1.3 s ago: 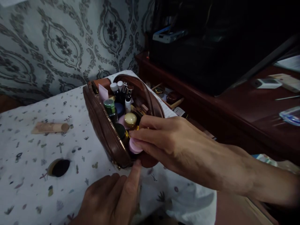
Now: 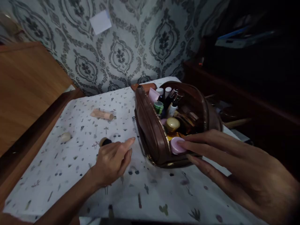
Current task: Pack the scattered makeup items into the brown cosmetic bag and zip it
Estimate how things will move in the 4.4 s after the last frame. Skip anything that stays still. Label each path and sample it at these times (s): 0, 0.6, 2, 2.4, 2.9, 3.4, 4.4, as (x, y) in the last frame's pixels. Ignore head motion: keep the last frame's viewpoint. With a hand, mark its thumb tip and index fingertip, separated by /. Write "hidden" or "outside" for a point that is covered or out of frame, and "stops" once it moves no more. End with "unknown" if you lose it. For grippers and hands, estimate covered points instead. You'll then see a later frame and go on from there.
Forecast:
black jar with gold lid: (105, 142) (105, 142) (112, 139) (112, 141) (113, 143) (117, 142) (121, 136)
left hand: (130, 148)/(138, 138) (108, 136)/(110, 127) (114, 143)/(113, 131) (117, 146)/(116, 135) (116, 147)/(115, 137) (105, 137)/(114, 131) (120, 125)/(125, 123)

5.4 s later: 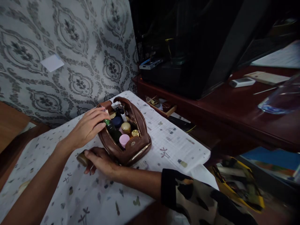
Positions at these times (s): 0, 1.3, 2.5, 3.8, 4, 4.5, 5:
black jar with gold lid: (84, 160) (66, 168) (109, 113) hidden hidden hidden hidden
left hand: (105, 123)/(112, 120) (102, 119)/(108, 119) (95, 117)/(105, 119) stops
right hand: (81, 150)/(85, 157) (61, 179)/(60, 161) (112, 116)/(106, 109) (122, 126)/(123, 124) (122, 126)/(122, 126) (117, 126)/(119, 127) (117, 127)/(119, 126)

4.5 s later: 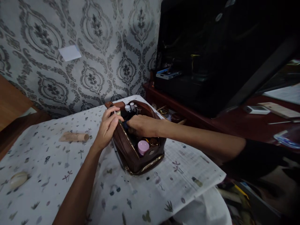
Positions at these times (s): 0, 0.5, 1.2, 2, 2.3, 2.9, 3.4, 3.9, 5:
black jar with gold lid: hidden hidden hidden (132, 128) (130, 126) (127, 122) (125, 119) stops
dark green round jar: (133, 141) (133, 141) (133, 141) (133, 141) (133, 141) (133, 141) (133, 141) (133, 141) (135, 133)
right hand: (132, 130)/(132, 132) (132, 131)/(132, 130) (132, 128)/(132, 131) (131, 129)/(130, 127) (131, 126)/(126, 124) (132, 124)/(126, 121) (132, 124)/(124, 117) (133, 136)/(141, 147) (140, 136)/(137, 133)

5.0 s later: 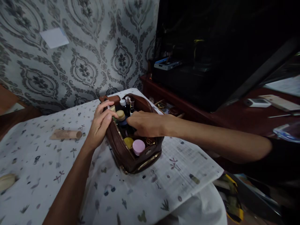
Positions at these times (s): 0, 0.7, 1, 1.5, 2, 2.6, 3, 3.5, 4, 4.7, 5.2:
small cream jar with pale gold lid: (6, 182) (6, 182) (6, 182) (6, 182) (6, 182) hidden hidden hidden (79, 185) (78, 163) (83, 163)
left hand: (111, 114)/(117, 118) (111, 114)/(118, 117) (112, 114)/(121, 114) (115, 113)/(123, 110) (106, 126)/(106, 107) (35, 149)/(26, 142) (25, 158)/(24, 160) (63, 173)/(66, 158) (82, 186)/(81, 165) (88, 163)/(82, 150) (87, 170)/(83, 152)
right hand: (135, 133)/(132, 131) (134, 125)/(140, 133) (136, 125)/(136, 134) (153, 114)/(142, 117) (156, 133)/(143, 127) (105, 213)/(92, 209) (74, 187)/(67, 185) (84, 175)/(78, 173) (83, 175)/(80, 173) (76, 165)/(84, 157) (73, 166)/(85, 158)

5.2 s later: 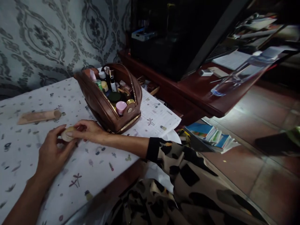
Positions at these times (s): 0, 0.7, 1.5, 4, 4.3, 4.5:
small cream jar with pale gold lid: (68, 134) (62, 135) (60, 134) hidden hidden hidden
left hand: (75, 139)/(66, 126) (71, 137)/(67, 131) (69, 137)/(65, 129) unknown
right hand: (58, 135)/(70, 131) (63, 133)/(67, 134) (61, 134)/(65, 132) unknown

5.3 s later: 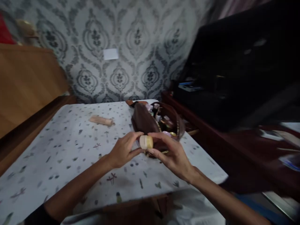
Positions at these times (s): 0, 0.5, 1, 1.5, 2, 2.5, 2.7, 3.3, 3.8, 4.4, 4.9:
small cream jar with pale gold lid: (146, 142) (178, 123) (160, 128) (159, 130) (159, 130) (159, 130) hidden hidden hidden hidden hidden
beige makeup tube: (102, 121) (102, 121) (102, 121) (102, 121) (102, 121) (102, 121) (103, 122) (100, 124) (97, 126) (95, 135) (84, 157)
left hand: (144, 149)/(144, 134) (158, 138)/(163, 125) (154, 140)/(162, 124) (154, 140)/(162, 124) (157, 140)/(165, 123) (108, 114)/(106, 108) (107, 119)/(107, 115) (96, 126)/(95, 119) (91, 127)/(91, 126) (101, 136)/(99, 129) (87, 161)/(88, 155)
right hand: (148, 147)/(147, 136) (180, 126)/(176, 117) (162, 130)/(161, 129) (164, 121)/(162, 123) (175, 126)/(170, 129) (152, 154)/(147, 159) (126, 155)/(125, 160) (120, 147)/(116, 148) stops

